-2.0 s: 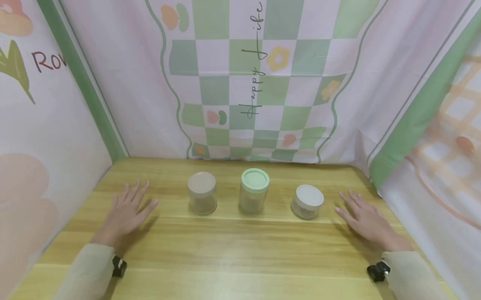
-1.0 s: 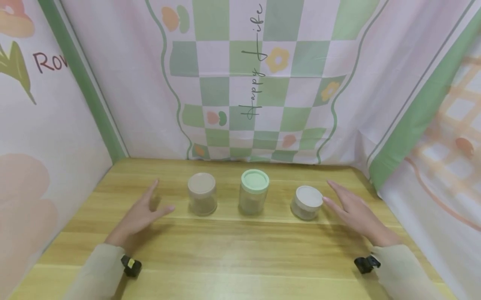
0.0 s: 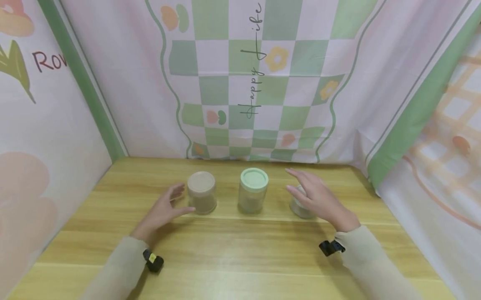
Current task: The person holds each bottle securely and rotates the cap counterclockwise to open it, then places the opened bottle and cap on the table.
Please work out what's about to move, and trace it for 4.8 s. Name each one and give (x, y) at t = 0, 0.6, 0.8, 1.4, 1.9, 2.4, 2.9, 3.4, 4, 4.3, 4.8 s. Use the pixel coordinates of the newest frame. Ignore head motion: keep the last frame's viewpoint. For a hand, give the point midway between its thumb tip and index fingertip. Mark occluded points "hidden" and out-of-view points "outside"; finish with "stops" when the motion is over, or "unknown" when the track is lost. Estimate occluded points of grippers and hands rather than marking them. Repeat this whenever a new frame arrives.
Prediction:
left hand: (198, 196) (208, 197) (209, 196) (212, 192) stops
right hand: (297, 178) (270, 175) (261, 175) (234, 176) (209, 183) (205, 182) stops

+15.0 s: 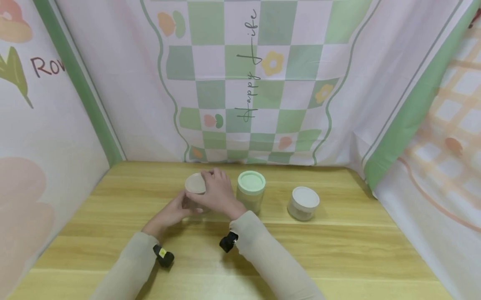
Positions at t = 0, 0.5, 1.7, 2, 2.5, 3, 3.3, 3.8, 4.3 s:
beige jar lid: (198, 183) (198, 184) (197, 183) (196, 180) (195, 185) (199, 194) (203, 201) (205, 221) (200, 233)
right hand: (203, 183) (205, 182) (202, 180) (202, 178) (199, 182) (204, 195) (208, 201) (208, 222) (209, 232)

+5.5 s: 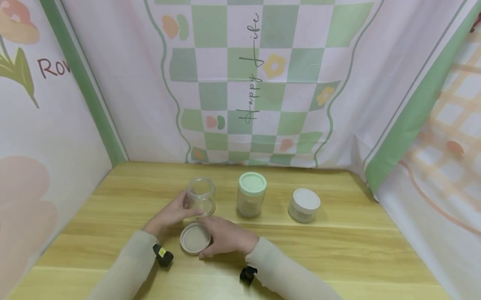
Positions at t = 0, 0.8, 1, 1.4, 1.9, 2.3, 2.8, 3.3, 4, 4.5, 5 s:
left hand: (207, 198) (202, 190) (201, 188) (203, 185) (224, 188) (242, 189) (255, 189) stops
right hand: (207, 238) (217, 225) (220, 219) (230, 211) (254, 192) (261, 186) (263, 178) stops

